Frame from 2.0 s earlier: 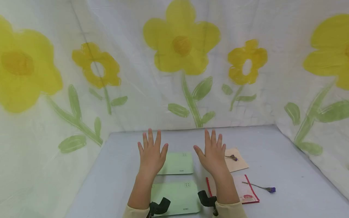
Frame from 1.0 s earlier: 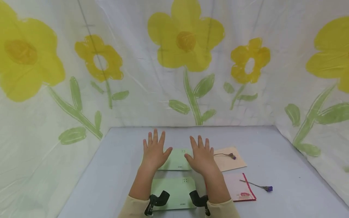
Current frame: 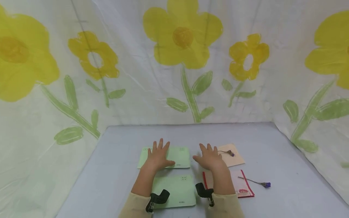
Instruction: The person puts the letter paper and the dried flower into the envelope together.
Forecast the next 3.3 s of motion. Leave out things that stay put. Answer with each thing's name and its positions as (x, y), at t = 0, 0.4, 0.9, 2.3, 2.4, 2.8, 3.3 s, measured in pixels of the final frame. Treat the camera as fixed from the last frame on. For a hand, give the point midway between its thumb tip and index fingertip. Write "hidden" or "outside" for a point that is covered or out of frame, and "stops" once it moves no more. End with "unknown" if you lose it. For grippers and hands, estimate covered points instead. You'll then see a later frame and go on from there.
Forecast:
dried flower with dull purple head: (227, 153) (227, 153) (227, 153) (248, 153) stops
left hand: (169, 152) (169, 158) (166, 159) (164, 156) stops
right hand: (196, 151) (201, 155) (203, 156) (229, 154) (229, 154) (231, 157) (232, 162)

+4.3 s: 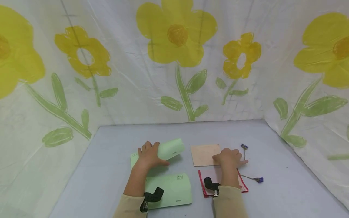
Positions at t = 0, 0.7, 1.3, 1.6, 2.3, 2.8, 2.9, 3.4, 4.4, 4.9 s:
light green envelope: hidden (158, 149) (160, 147) (161, 146) (163, 147) (164, 149) (165, 149) (173, 149) (174, 148) hidden
peach letter paper: hidden (214, 138) (197, 136) (196, 138) (200, 145) (200, 142) (199, 141) (194, 143) hidden hidden

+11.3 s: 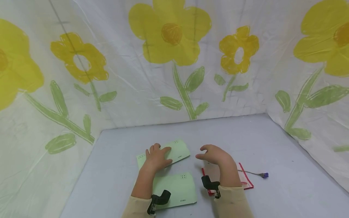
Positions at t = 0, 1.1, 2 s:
left hand: (169, 154) (169, 157) (182, 180)
right hand: (196, 155) (197, 155) (207, 176)

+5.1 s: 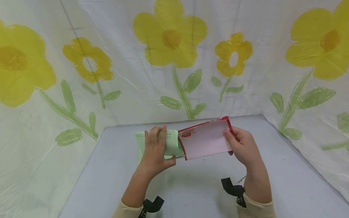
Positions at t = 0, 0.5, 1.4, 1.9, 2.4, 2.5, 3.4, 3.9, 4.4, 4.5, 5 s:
pink red-edged letter paper: (206, 139) (206, 141) (205, 137) (196, 138) (193, 142) (193, 142) (192, 144) (186, 145) (184, 139) (183, 140) (183, 144)
left hand: (168, 142) (170, 144) (170, 145) (167, 142) (165, 142) (165, 142) (165, 141) (169, 142) (167, 141) (168, 141) (175, 145)
right hand: (220, 132) (220, 133) (217, 131) (211, 132) (207, 139) (207, 139) (207, 143) (193, 145) (197, 138) (195, 140) (178, 151)

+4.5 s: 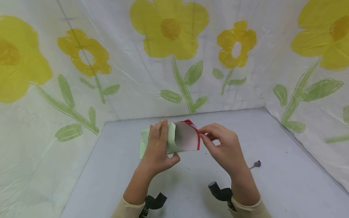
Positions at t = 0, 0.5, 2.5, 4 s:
light green envelope: (165, 138) (166, 141) (172, 141) hidden
left hand: (169, 137) (176, 141) (171, 140) unknown
right hand: (197, 136) (179, 147) (253, 159) unknown

